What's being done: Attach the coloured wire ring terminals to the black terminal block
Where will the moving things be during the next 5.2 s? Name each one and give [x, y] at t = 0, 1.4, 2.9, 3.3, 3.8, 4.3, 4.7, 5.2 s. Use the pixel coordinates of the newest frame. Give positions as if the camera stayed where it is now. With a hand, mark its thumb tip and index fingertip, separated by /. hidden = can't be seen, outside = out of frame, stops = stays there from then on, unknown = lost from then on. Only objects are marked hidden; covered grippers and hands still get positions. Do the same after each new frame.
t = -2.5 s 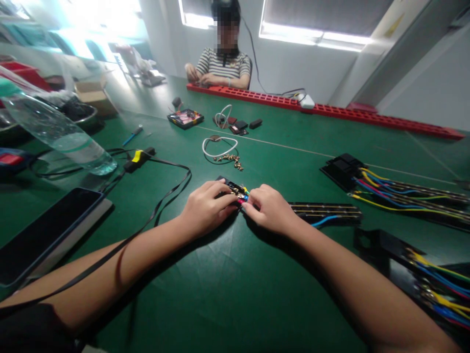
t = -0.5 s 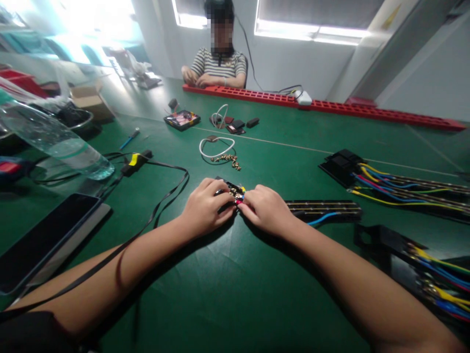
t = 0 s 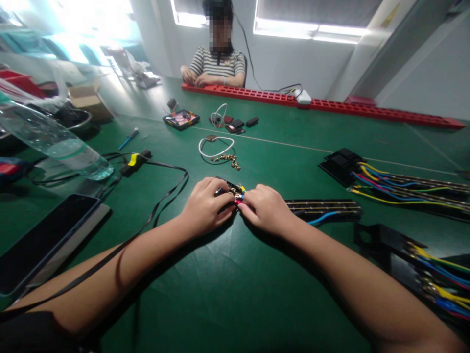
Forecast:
right hand: [240, 204]/[247, 208] [249, 200]/[253, 204] stops

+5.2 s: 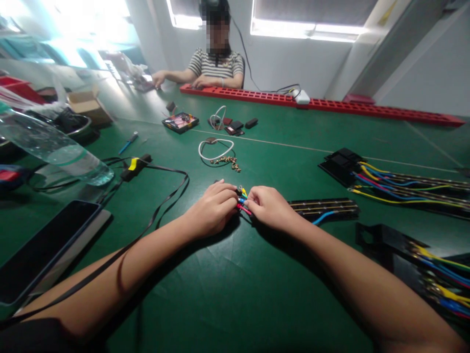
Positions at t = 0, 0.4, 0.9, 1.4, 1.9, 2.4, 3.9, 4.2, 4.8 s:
left hand: [235, 208]/[238, 208] [236, 208]/[238, 208] [234, 208]/[238, 208] [235, 209]/[238, 208] [235, 209]/[239, 206] [235, 210]/[239, 205] [234, 209]/[238, 199] [233, 209]/[238, 198] [233, 209]/[234, 195]

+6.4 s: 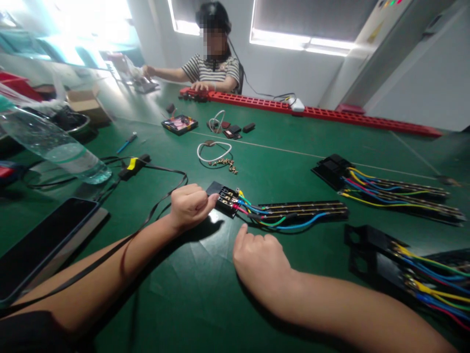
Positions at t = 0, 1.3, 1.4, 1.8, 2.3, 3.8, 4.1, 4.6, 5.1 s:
yellow-green wire with ring terminal: [270, 225] [283, 219] [275, 226] [246, 252] [233, 244] [252, 230] stops
long blue wire with ring terminal: [294, 228] [294, 228] [294, 228] [294, 228] [294, 228] [300, 233] [301, 240] [302, 231] [312, 221]
left hand: [216, 196]/[196, 211] [230, 211]/[235, 201] stops
right hand: [249, 243]/[241, 228] [261, 230]/[256, 232] unknown

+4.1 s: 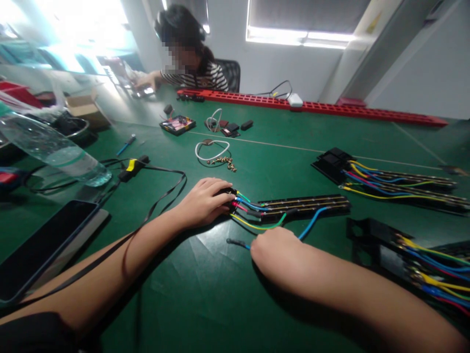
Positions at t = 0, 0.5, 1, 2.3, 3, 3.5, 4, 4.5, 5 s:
long blue wire with ring terminal: [302, 235] [302, 226] [313, 215] stops
left hand: [227, 207]/[234, 198] [227, 208]/[234, 198] [227, 208]/[234, 199] [227, 207]/[234, 197] [227, 207]/[233, 198] [227, 206]/[233, 198] [226, 207]/[233, 197] [228, 208]/[232, 196] [224, 202]/[227, 186]
right hand: [262, 253]/[264, 261] [238, 221]/[241, 221] [245, 198]/[239, 188] [241, 200]/[245, 205] [239, 200]/[245, 204] [240, 200]/[245, 205] [241, 201]/[247, 206] [242, 200]/[246, 202] [243, 195]/[242, 199]

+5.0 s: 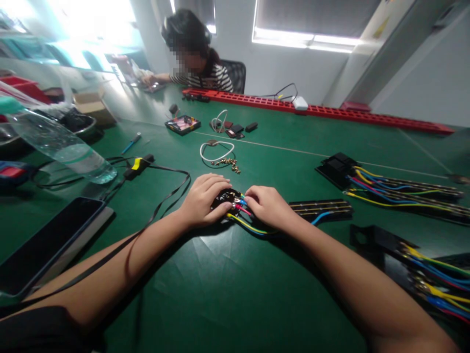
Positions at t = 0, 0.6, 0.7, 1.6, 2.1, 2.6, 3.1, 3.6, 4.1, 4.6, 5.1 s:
left hand: [228, 204]/[232, 188] [222, 188]/[223, 182] [221, 187]/[222, 180] [224, 167]/[234, 166] [226, 167]/[235, 166] [228, 168]/[235, 168] [227, 171]/[234, 170] [216, 176]/[222, 175] [210, 181]/[218, 179] [213, 179]/[216, 179] [212, 177]/[212, 179]

